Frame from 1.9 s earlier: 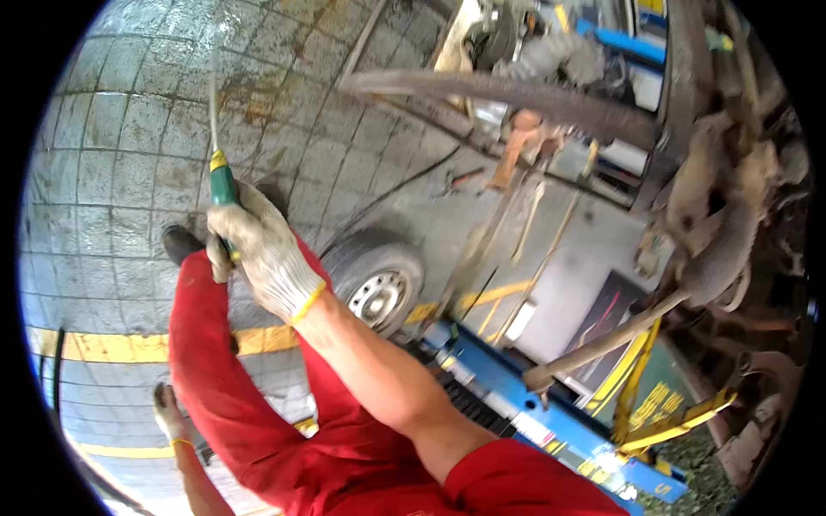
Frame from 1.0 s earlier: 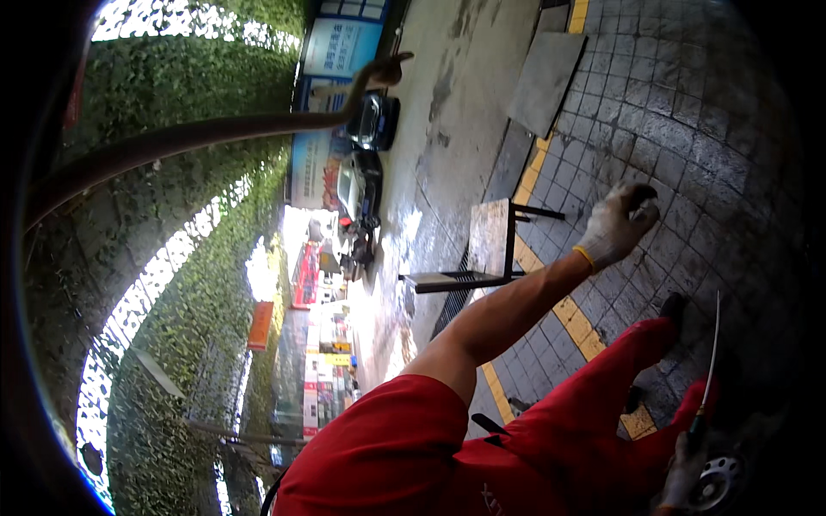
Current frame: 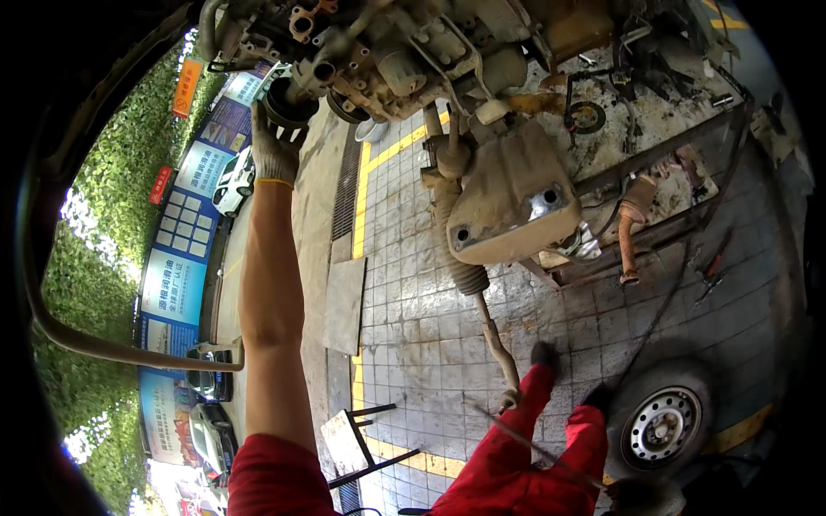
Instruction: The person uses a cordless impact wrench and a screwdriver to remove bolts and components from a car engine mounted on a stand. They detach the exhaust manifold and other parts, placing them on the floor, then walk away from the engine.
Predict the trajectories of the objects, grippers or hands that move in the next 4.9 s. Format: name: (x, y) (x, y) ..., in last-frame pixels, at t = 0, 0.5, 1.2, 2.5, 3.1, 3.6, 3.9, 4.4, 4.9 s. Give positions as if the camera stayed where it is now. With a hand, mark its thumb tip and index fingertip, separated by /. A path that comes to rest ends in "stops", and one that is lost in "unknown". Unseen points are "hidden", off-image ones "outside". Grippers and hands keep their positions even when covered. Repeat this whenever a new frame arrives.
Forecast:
long green-handled screwdriver: (568, 468) (603, 324) (518, 135) (527, 132) (528, 127) (515, 138) (512, 140) (515, 144) (505, 161)
left hand: (255, 103)/(270, 102) (263, 89)/(296, 76) (269, 91)/(295, 77) (272, 97)/(297, 87) (247, 81)/(270, 70) (254, 88)/(282, 81) (272, 92)/(300, 86) (266, 93)/(288, 85) (312, 102)/(308, 89)
right hand: (620, 511)/(618, 484) (620, 427)/(620, 385) (543, 230)/(565, 182) (522, 206)/(559, 175) (525, 203)/(560, 177) (535, 229)/(546, 201) (517, 204)/(523, 185) (522, 202)/(547, 172) (511, 232)/(515, 200)

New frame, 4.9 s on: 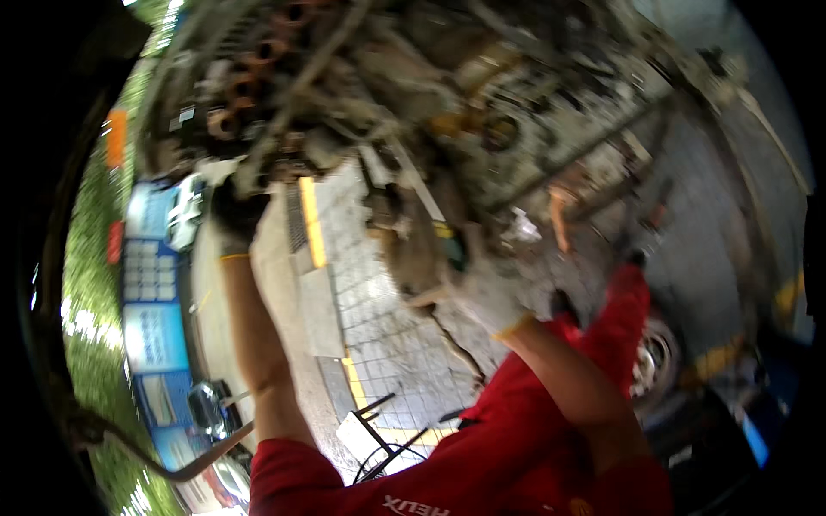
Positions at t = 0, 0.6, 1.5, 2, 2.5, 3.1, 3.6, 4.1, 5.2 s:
long green-handled screwdriver: (431, 209) (601, 213) (550, 122) (588, 106) stops
water pump and coolant pipe assembly: (316, 64) (316, 64) (316, 64) (316, 64) (316, 64) (316, 64) (316, 64) (316, 64) (323, 99)
left hand: (253, 188)/(244, 170) (209, 201)/(225, 186) (273, 186)/(274, 189) (313, 96)/(300, 119) outside/(223, 33) outside outside outside/(224, 18) outside/(226, 0)
right hand: (446, 270)/(445, 243) (617, 263)/(621, 241) (601, 138)/(590, 112) (686, 55)/(660, 37) (761, 156)/(756, 156) (747, 175)/(739, 180) (729, 47)/(724, 52) outside outside

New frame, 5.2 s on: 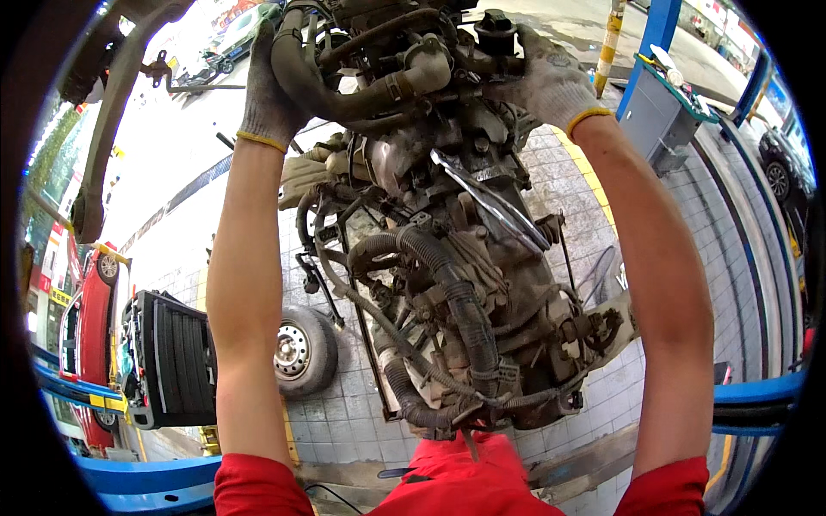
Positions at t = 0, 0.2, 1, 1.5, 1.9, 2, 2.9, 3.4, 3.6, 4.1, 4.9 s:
water pump and coolant pipe assembly: (381, 90) (384, 89) (378, 93) (379, 81) (376, 95) (370, 87) (360, 105) (377, 100) (376, 106) (380, 113) (456, 177)
left hand: (262, 26)/(304, 20) (269, 29)/(306, 25) (259, 33)/(296, 26) (243, 39)/(280, 27) (234, 38)/(273, 32) (215, 35)/(255, 28) (211, 78)/(258, 64) (327, 100)/(322, 86) (338, 85)/(337, 75) (318, 79)/(324, 73) (258, 93)/(279, 80)
right hand: (517, 99)/(510, 63) (501, 76)/(505, 53) (485, 76)/(489, 45) (479, 73)/(492, 33) (475, 72)/(499, 36) (475, 74)/(497, 32) (504, 102)/(538, 65) (539, 102)/(502, 64) (508, 97)/(528, 63) (485, 68)/(513, 56) (653, 96)/(634, 57)

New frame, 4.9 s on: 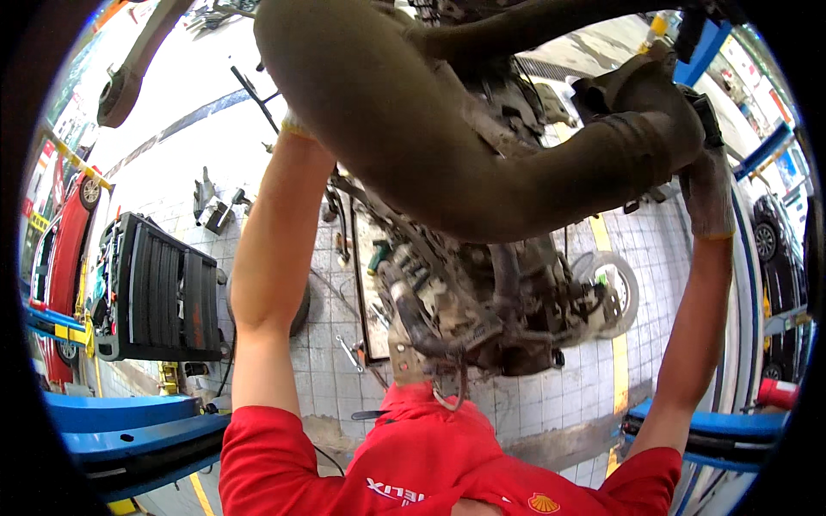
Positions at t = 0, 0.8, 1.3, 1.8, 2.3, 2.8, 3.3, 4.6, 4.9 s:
water pump and coolant pipe assembly: (503, 142) (707, 312) (644, 445) (570, 469) (542, 457) (520, 467) (499, 468) (506, 464) (506, 464)
right hand: (674, 125)/(667, 94) (733, 358)/(737, 348) (668, 466)/(684, 456) (586, 506)/(607, 503) (541, 507)/(561, 509) (509, 515)/(526, 515) (493, 506)/(509, 508) (501, 459)/(499, 459) (497, 452)/(499, 450)

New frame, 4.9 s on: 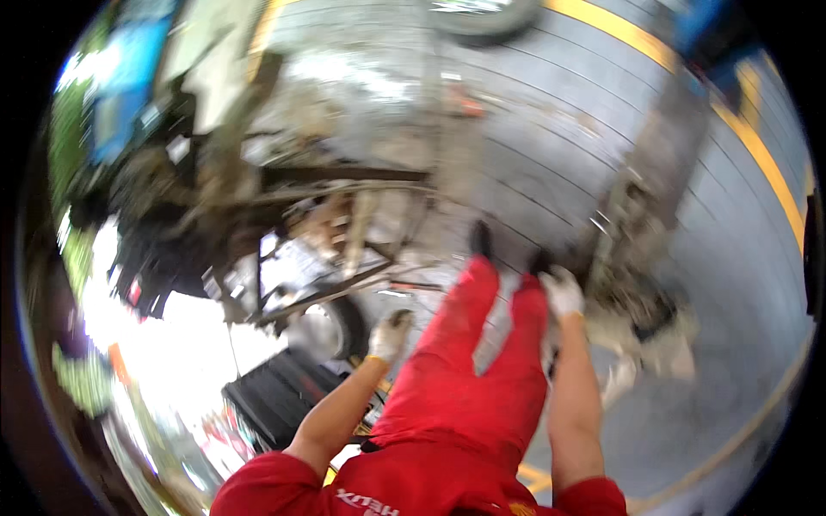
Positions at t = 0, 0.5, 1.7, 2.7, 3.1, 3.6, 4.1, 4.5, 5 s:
left hand: (410, 315)/(407, 315) (362, 341)/(366, 336) (247, 305)/(238, 299) (267, 293)/(263, 286) (250, 297)/(254, 296) (253, 296)/(252, 297) stops
right hand: (544, 274)/(555, 266) (463, 243)/(478, 232) (252, 258)/(262, 237) (287, 292)/(301, 270) (209, 260)/(222, 232) (102, 282)/(96, 256) (111, 285)/(107, 263) (112, 283)/(107, 261) (115, 277)/(110, 256)

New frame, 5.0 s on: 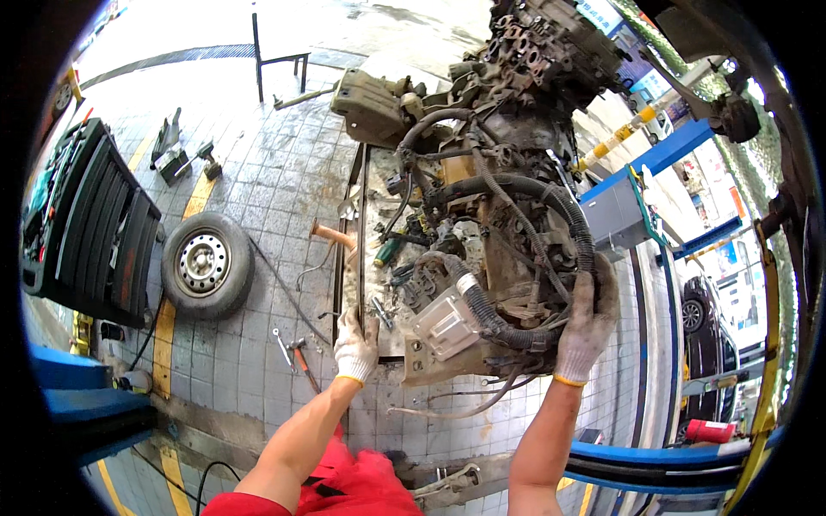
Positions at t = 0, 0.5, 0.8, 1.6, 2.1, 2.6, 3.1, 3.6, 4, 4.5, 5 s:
left hand: (373, 323)/(353, 305) (373, 322)/(354, 304) (372, 321)/(353, 303) (370, 320)/(353, 304) (374, 322)/(354, 304) (376, 322)/(356, 305) (379, 321)/(360, 303) (377, 316)/(357, 304) (382, 322)/(360, 306) (251, 335)/(249, 336) (176, 374)/(175, 382)
right hand: (587, 276)/(597, 259) (584, 276)/(595, 259) (584, 276)/(594, 260) (584, 275)/(594, 259) (590, 274)/(598, 259) (589, 273)/(599, 257) (594, 274)/(602, 258) (595, 272)/(606, 255) (601, 273)/(611, 257) (641, 283)/(633, 248) (630, 290)/(633, 263)

